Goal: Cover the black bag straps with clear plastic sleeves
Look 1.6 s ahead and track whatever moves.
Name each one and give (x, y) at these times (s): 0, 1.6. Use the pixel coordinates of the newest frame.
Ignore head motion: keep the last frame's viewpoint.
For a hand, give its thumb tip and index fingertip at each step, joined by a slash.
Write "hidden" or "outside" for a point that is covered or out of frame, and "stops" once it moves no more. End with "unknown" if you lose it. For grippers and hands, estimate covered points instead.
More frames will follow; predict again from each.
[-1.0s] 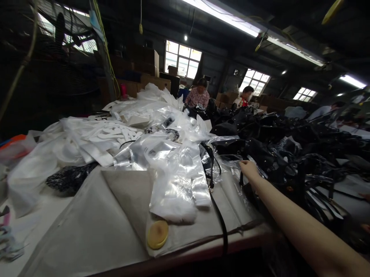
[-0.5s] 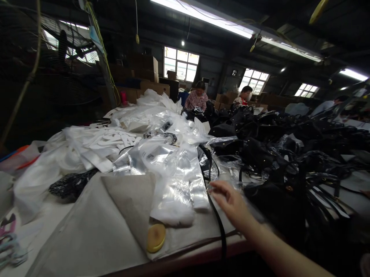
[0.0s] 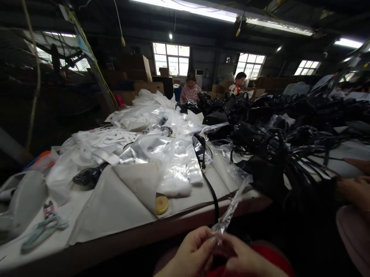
clear plastic sleeve: (231, 208) (221, 250)
left hand: (217, 245)/(218, 252) (231, 270)/(221, 269)
right hand: (226, 244)/(210, 229) outside/(222, 256)

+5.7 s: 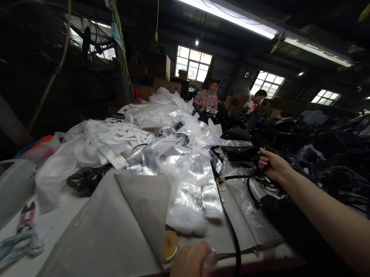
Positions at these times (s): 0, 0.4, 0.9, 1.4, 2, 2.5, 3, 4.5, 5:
clear plastic sleeve: (209, 263) outside outside outside outside outside outside outside outside
black strap with gold clasps: (228, 219) (231, 225) (241, 232) (245, 248) (245, 240) (234, 220) (238, 234) (234, 226) (235, 231)
black strap with gold clasps: (240, 150) (273, 185) (310, 257) outside outside outside hidden outside outside
left hand: (211, 255)/(209, 265) (216, 254)/(215, 268) outside outside outside outside outside outside outside
right hand: (259, 149)/(259, 155) (311, 205)/(301, 203) outside outside outside unknown

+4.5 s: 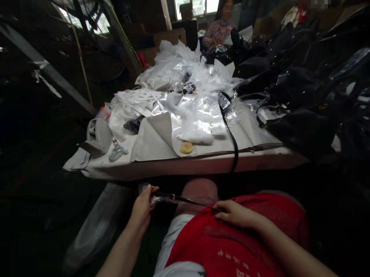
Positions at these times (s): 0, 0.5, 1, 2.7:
clear plastic sleeve: (151, 199) (173, 206) (171, 232) (196, 189)
black strap with gold clasps: (232, 137) (233, 140) (249, 146) (226, 203)
black strap with gold clasps: (194, 202) (229, 220) (252, 231) (275, 248)
left hand: (153, 185)/(157, 192) (176, 187)/(175, 200) (176, 191)/(171, 218) (189, 148)/(187, 167)
right hand: (215, 219)/(211, 217) (229, 174)/(230, 175) (267, 174)/(261, 178) unknown

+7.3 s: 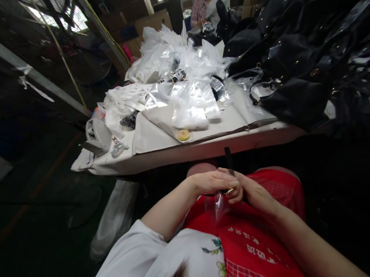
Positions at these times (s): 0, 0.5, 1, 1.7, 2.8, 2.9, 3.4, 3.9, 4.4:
clear plastic sleeve: (219, 206) (212, 193) (211, 182) (234, 196) (236, 197) (236, 197) (237, 197) (243, 176) (240, 192)
black strap with gold clasps: (230, 162) (257, 169) (236, 173) (263, 171) (298, 184) (298, 185) (292, 178) (281, 194) (294, 175)
black strap with gold clasps: (253, 209) (244, 203) stops
left hand: (239, 185)/(226, 198) (225, 153)/(228, 168) (218, 152)/(224, 158) (248, 169)/(249, 176) (252, 178)/(253, 186) (248, 176)/(253, 183) (249, 187)/(251, 180) (247, 187)/(248, 181) (256, 183)/(257, 186)
right hand: (238, 173)/(224, 173) (266, 168)/(252, 168) (244, 175)/(247, 185) (251, 167)/(237, 162) (270, 179)/(263, 180) (268, 178)/(258, 180) (269, 174)/(254, 174) (256, 184)/(244, 178) (279, 168)/(271, 156)

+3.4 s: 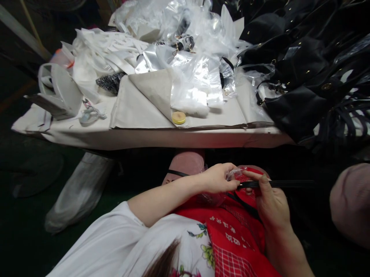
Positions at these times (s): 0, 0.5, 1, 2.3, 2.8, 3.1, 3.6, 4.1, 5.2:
clear plastic sleeve: (223, 192) (234, 174) (228, 188) (233, 177) (235, 171) (228, 174) (213, 179) (232, 172) hidden
black strap with gold clasps: (280, 184) (268, 196) (287, 182) (241, 183) (243, 182) (244, 181) (247, 180) (291, 180) (300, 187)
left hand: (237, 184)/(239, 178) (236, 184)/(237, 178) (247, 182)/(245, 185) (248, 190)/(244, 185) unknown
right hand: (260, 176)/(244, 174) (247, 184)/(237, 176) (275, 173)/(269, 161) (250, 177)/(239, 179) (237, 172)/(236, 178) unknown

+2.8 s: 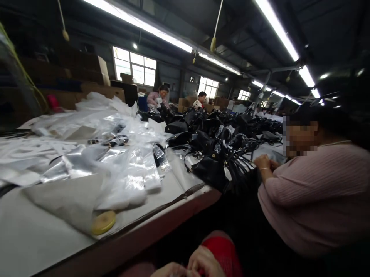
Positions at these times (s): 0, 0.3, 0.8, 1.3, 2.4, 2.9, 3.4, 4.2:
clear plastic sleeve: (188, 271) outside outside outside hidden (207, 176) (211, 185) (207, 233)
black strap with gold clasps: outside outside outside (220, 255) (234, 254) (220, 216) (218, 239) hidden

